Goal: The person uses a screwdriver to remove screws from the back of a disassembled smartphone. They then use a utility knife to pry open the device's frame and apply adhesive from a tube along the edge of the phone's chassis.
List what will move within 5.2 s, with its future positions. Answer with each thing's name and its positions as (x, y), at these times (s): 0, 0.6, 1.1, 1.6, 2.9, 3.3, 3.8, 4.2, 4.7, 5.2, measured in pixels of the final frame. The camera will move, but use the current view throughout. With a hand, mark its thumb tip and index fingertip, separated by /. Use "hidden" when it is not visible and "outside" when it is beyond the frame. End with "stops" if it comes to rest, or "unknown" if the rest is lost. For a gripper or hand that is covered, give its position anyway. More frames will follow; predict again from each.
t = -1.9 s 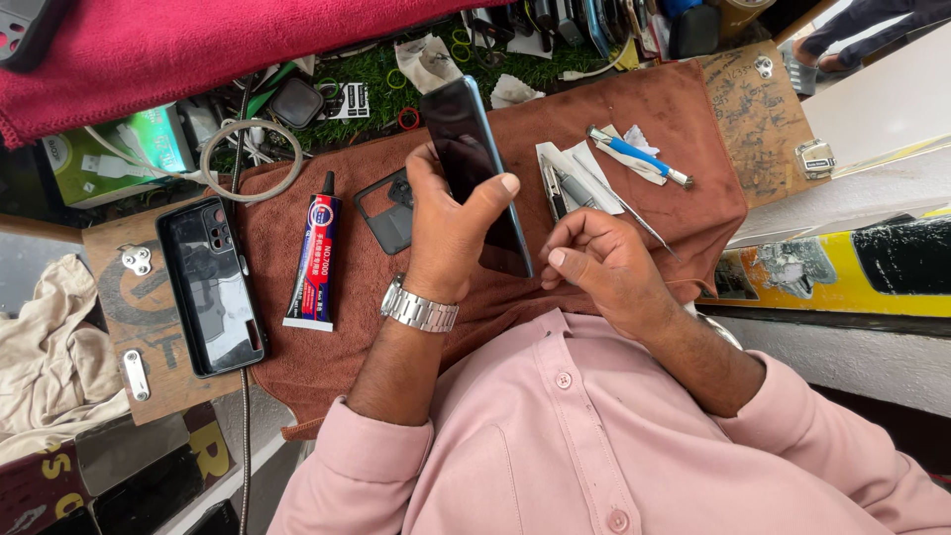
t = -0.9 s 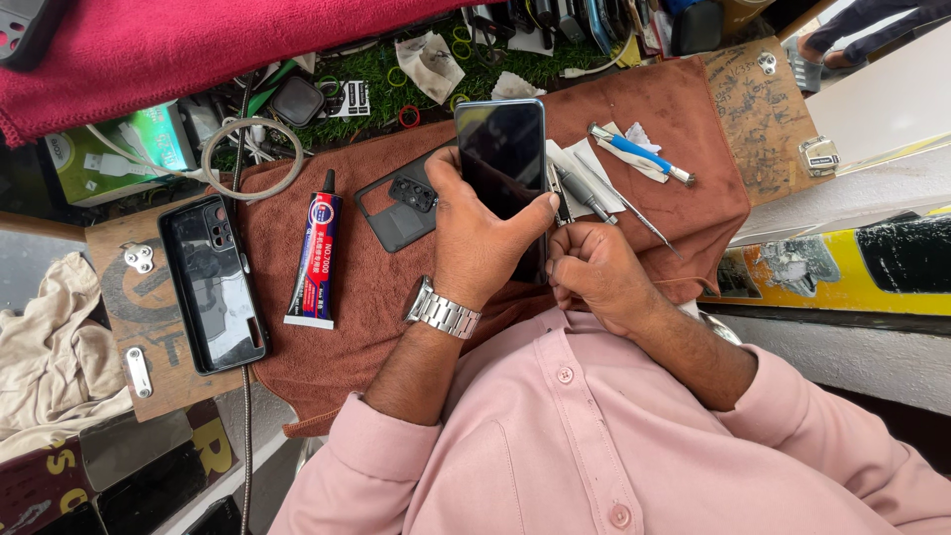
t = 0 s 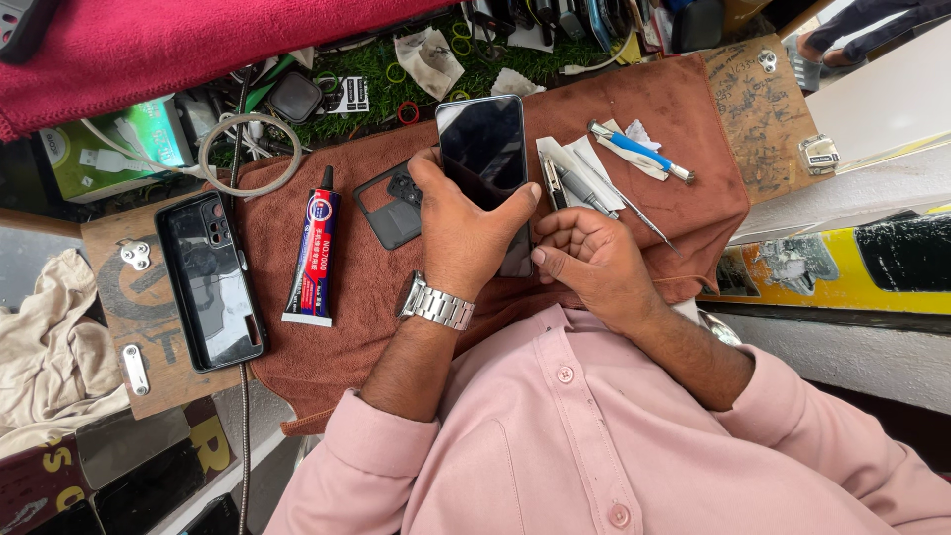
blue smartphone with open back: (487, 181) (458, 176) (366, 205) (461, 225) (510, 210) (517, 230) (552, 255) (538, 254) (430, 271) (424, 269)
silver utility knife: (554, 187) (554, 187) (563, 213) (570, 236) (609, 205) (730, 197) (764, 256) (763, 252) (692, 279) (668, 250)
left hand: (533, 187)/(451, 153) (503, 179)/(419, 147) (350, 143)/(418, 116) (451, 153)/(521, 146) (471, 152)/(501, 158) (518, 170)/(523, 159) (575, 218)/(584, 198) (515, 186)/(538, 179) (359, 135)/(446, 191) (349, 136)/(433, 189)
right hand: (541, 254)/(538, 236) (555, 243)/(543, 220) (514, 211)/(506, 180) (559, 172)/(572, 150) (609, 205)/(614, 169) (711, 163)/(682, 164) (687, 230)/(692, 204) (705, 221)/(687, 193) (627, 242)/(621, 230) (611, 210)/(609, 198)

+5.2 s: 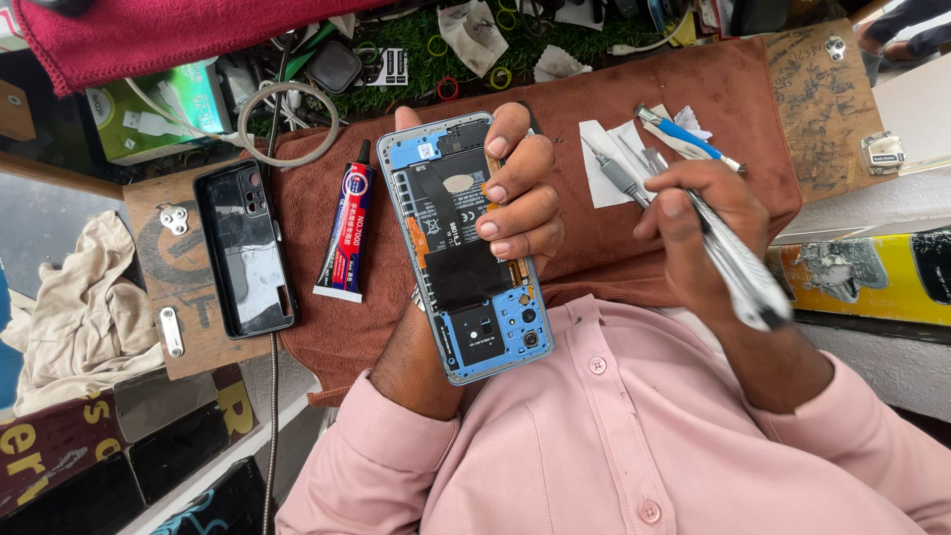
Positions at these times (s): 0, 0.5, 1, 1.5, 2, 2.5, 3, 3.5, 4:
blue smartphone with open back: (465, 248) (472, 229) (503, 209) (508, 203) (508, 201) (515, 203) (523, 204) (530, 245) (571, 397)
silver utility knife: (721, 245) (753, 164) (738, 165) (721, 167) (701, 168) (701, 168) (701, 168) (680, 155) hidden
white folded tissue: (615, 162) (615, 162) (615, 162) (671, 169) (605, 257) (605, 256) (590, 270) (618, 171) (618, 171)
left hand: (399, 106)/(482, 165) (379, 123)/(488, 137) (413, 121)/(512, 108) (415, 121)/(511, 98) (412, 121)/(512, 89) (428, 117)/(529, 88) (438, 122)/(538, 77) (387, 144)/(581, 100) (345, 332)/(638, 216)
right hand: (659, 201)/(658, 188) (756, 138)/(795, 94) (647, 175)/(647, 164) (701, 144)/(691, 159) (608, 248)/(600, 230) (589, 256)/(580, 238) (586, 250)/(581, 241) (659, 175)/(677, 146) (675, 179)/(690, 155)

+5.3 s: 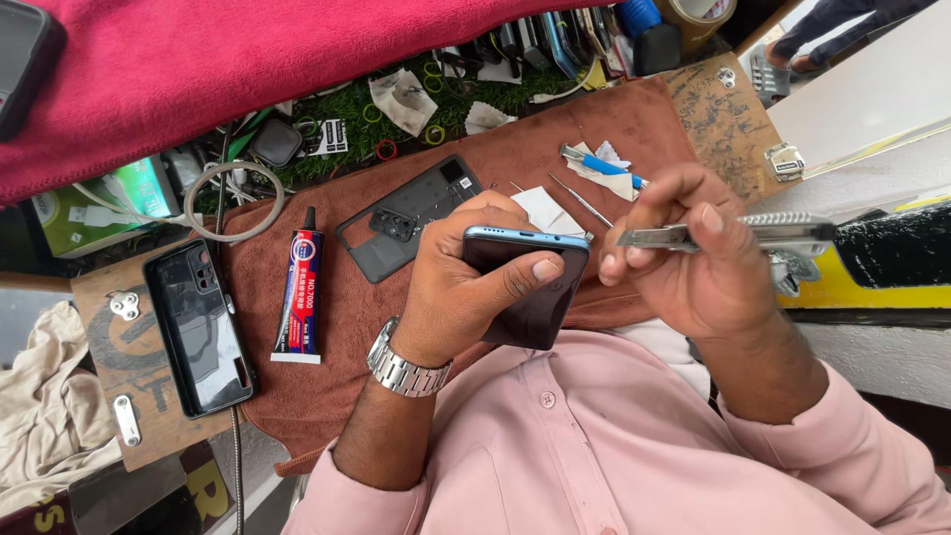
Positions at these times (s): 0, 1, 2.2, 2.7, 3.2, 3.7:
silver utility knife: (728, 235) (717, 275) (704, 313) (685, 330) (720, 330) (723, 263)
right hand: (708, 217)/(661, 213) (625, 274)/(632, 253) (611, 276)/(625, 272) (606, 279)/(619, 272) (618, 292)/(627, 279) (644, 271)/(633, 256)

